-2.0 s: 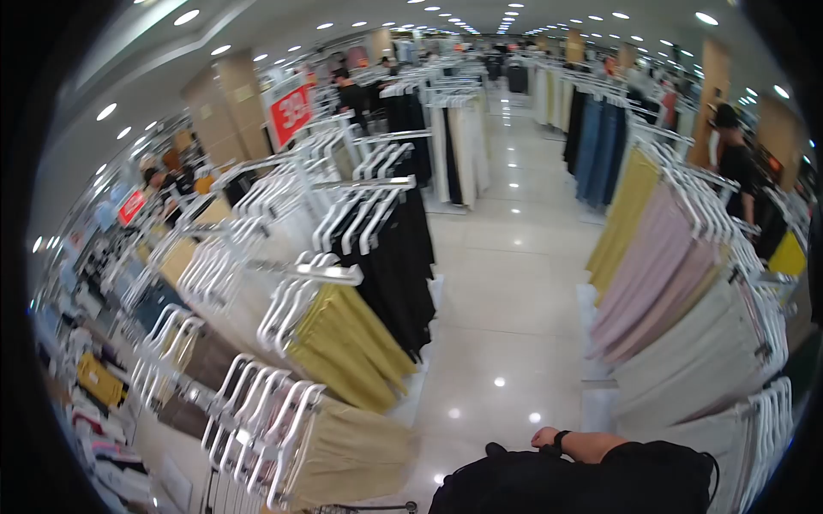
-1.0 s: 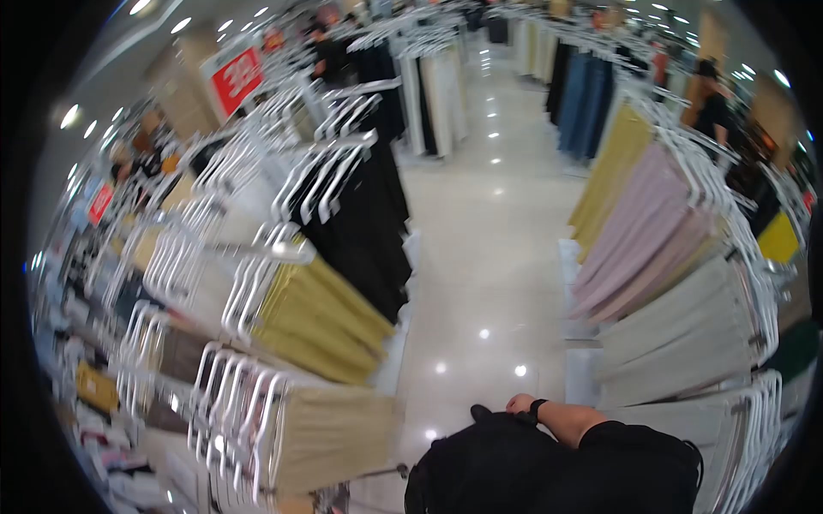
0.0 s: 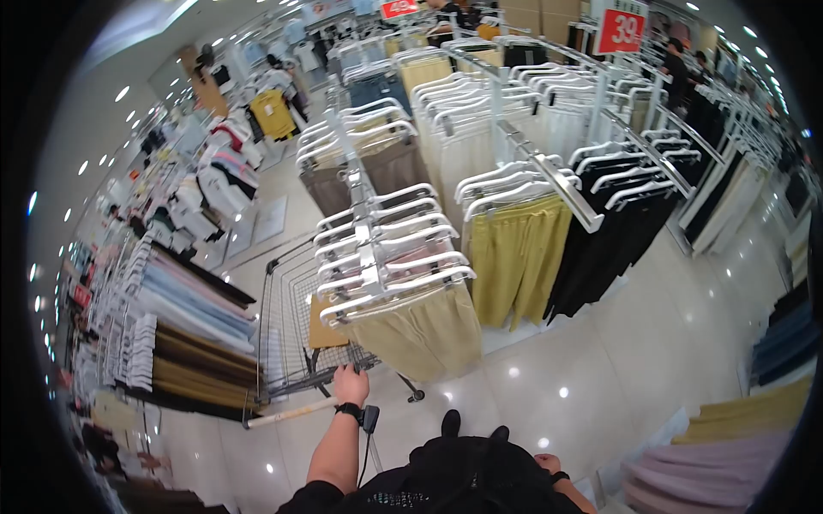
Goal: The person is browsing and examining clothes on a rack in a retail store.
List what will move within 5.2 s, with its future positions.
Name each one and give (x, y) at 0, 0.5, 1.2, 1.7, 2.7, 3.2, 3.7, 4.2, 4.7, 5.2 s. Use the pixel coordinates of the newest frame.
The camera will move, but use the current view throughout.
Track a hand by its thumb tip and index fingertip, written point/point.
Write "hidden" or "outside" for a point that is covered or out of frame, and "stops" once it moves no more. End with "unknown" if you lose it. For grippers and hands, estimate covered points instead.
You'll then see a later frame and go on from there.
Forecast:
metal shopping cart: (309, 328) (306, 353) (301, 397) (306, 406) (317, 417) (335, 407) (381, 421) (448, 441) (510, 460) (556, 457)
left hand: (362, 370)/(350, 363) (370, 396)/(359, 387) (358, 444)/(345, 426) (308, 476)/(299, 465) (347, 494)/(345, 472) (310, 442)/(311, 433) (285, 406)/(282, 408) (351, 465)/(353, 468) (342, 465)/(345, 459) (341, 483)/(341, 481)
right hand: (532, 455)/(531, 456) (532, 447)/(531, 450) (384, 454)/(382, 445) (380, 466)/(389, 463) (359, 478)/(364, 467) (374, 501)/(386, 495) outside/(454, 511) outside (418, 513)/outside outside

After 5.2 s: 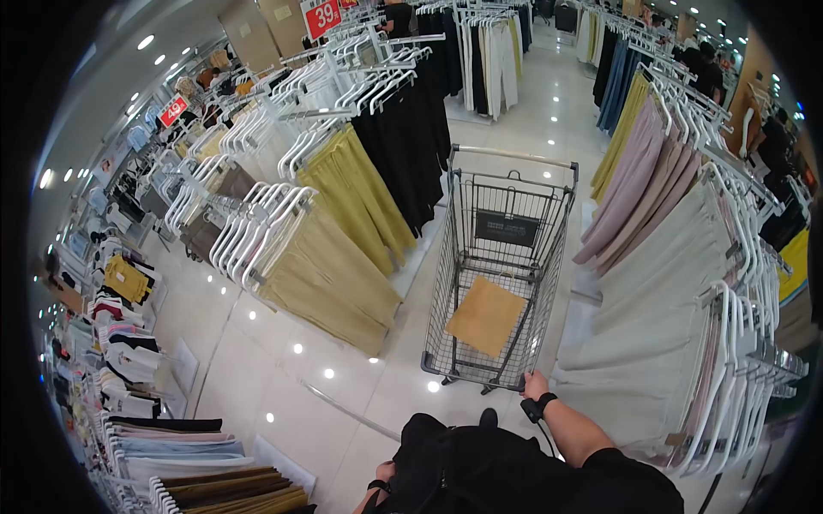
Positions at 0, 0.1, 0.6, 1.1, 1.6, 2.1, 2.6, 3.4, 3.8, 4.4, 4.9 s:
metal shopping cart: (499, 276) (504, 267) (521, 226) (525, 202) (537, 189) (544, 172) (543, 146) (534, 123) (533, 115) (523, 113) (516, 112)
left hand: (395, 459)/(396, 460) (394, 446)/(393, 447) (393, 367)/(392, 367) (374, 316)/(375, 321) (394, 292)/(393, 295) (424, 219)/(422, 227) (430, 216)/(430, 218) (437, 196)/(434, 199) (450, 158)/(450, 163) (468, 161)/(466, 166) (455, 158)/(455, 165)
right hand: (526, 373)/(528, 377) (535, 362)/(536, 365) (541, 325)/(537, 335) (516, 284)/(510, 298) (541, 267)/(532, 276) (552, 240)/(550, 246) (550, 204)/(548, 209) (552, 168)/(550, 170) (552, 155)/(554, 156) (553, 151)/(558, 153) (555, 142)/(555, 143)

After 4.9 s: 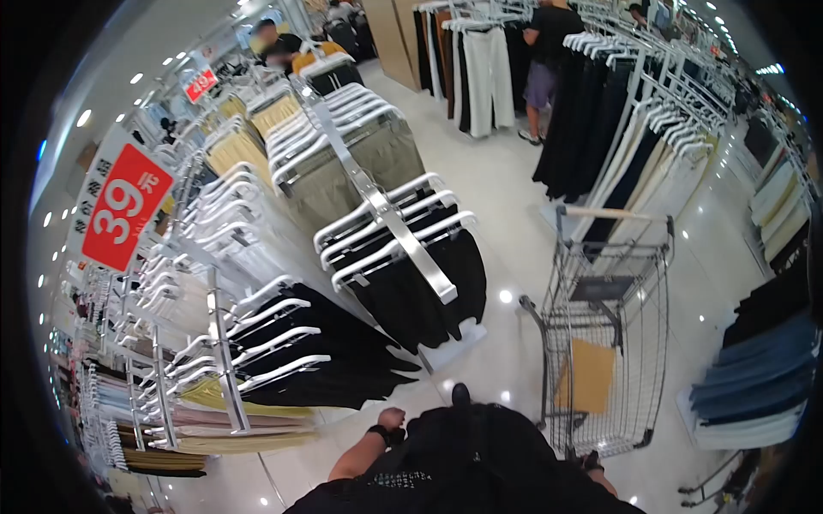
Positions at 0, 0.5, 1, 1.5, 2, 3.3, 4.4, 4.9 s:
metal shopping cart: (602, 337) (573, 306) (550, 277) (523, 250) (515, 230) (487, 206) stops
black pants on white hanger: (422, 289) (422, 289) (422, 289) (422, 289) (422, 289) (422, 289) (433, 335) (444, 335)
black pants on white hanger: (399, 251) (399, 251) (399, 251) (399, 251) (399, 251) (399, 251) (399, 251) (387, 264)
left hand: (405, 409)/(404, 412) (397, 406)/(395, 406) (424, 400)/(421, 399) (433, 382)/(432, 384) (423, 404)/(423, 407) (389, 330)/(386, 326) (447, 295)/(435, 257) (447, 297)/(440, 263)
right hand: (584, 444)/(584, 443) (568, 427)/(570, 429) (579, 390)/(584, 393) (589, 333)/(587, 334) (582, 305)/(579, 310) (475, 214)/(474, 187) (403, 206)/(392, 194) (371, 200)/(363, 190)

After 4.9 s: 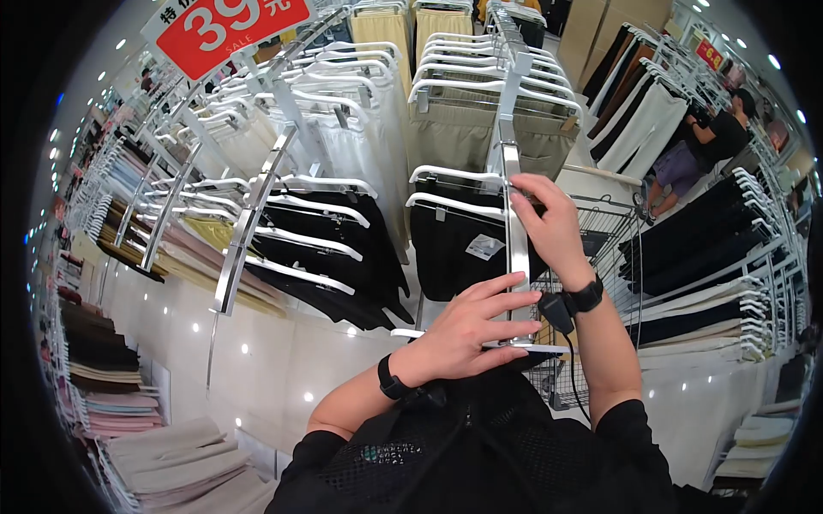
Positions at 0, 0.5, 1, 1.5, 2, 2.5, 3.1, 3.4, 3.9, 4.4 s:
black pants on white hanger: (476, 357) (475, 358) (483, 361) (482, 363) (481, 365) (475, 364) (472, 362) (480, 365) (464, 349) (461, 347)
black pants on white hanger: (469, 244) (475, 345) (485, 349) (484, 348) (483, 348) (476, 350) (471, 341) (473, 342) (461, 328) (479, 332)
black pants on white hanger: (476, 195) (476, 195) (476, 195) (477, 233) (481, 313) (479, 336) (470, 327) (470, 328) (461, 315) (481, 318)
left hand: (517, 352)/(539, 323) (519, 347)/(533, 276) (517, 347)/(541, 304) unknown
right hand: (518, 201)/(518, 185) (525, 326)/(516, 310) (512, 174)/(513, 141) (499, 176)/(500, 152) (515, 298)/(506, 259) (496, 351)/(499, 322) (501, 343)/(506, 337) (500, 343)/(507, 337) (498, 341)/(506, 336) (517, 312)/(519, 311)

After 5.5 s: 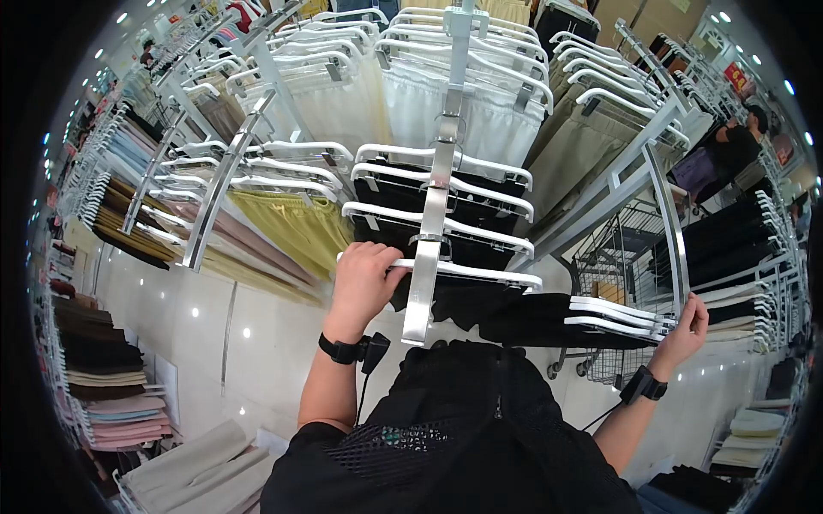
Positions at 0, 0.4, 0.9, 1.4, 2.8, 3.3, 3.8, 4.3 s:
black pants on white hanger: (585, 329) (580, 333) (579, 339) (574, 335) stops
black pants on white hanger: (589, 317) (586, 320) (586, 325) (576, 321) (566, 323) (570, 326) stops
black pants on white hanger: (594, 306) (591, 309) (591, 313) (579, 309) (565, 310) (572, 314) (576, 314) (578, 313)
black pants on white hanger: (444, 289) (470, 294) (466, 316) (389, 325) (330, 338) (353, 332) (405, 333) (462, 294)
left hand: (405, 266)/(399, 255) (409, 255)/(412, 249) (438, 299)/(431, 291) (367, 337)/(357, 338) (293, 336)/(317, 347) (334, 338)/(331, 355) (377, 332)/(359, 340) (419, 289)/(406, 285)

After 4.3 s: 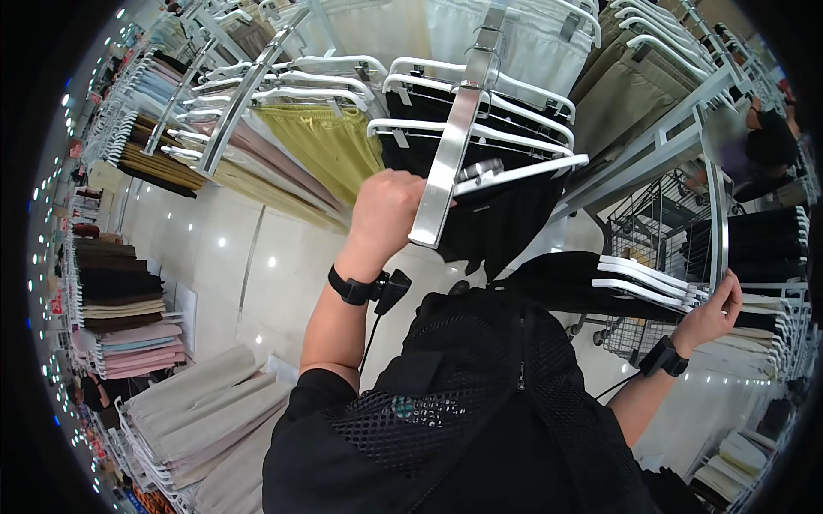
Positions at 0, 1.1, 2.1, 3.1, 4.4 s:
black pants on white hanger: (489, 212) (460, 215) (463, 223) stops
black pants on white hanger: (469, 152) (469, 152) (471, 166) (480, 171) (485, 170)
left hand: (441, 198)/(428, 192) (415, 195)/(404, 182) (416, 142)/(411, 128) (440, 146)/(438, 140) (436, 150)/(438, 143)

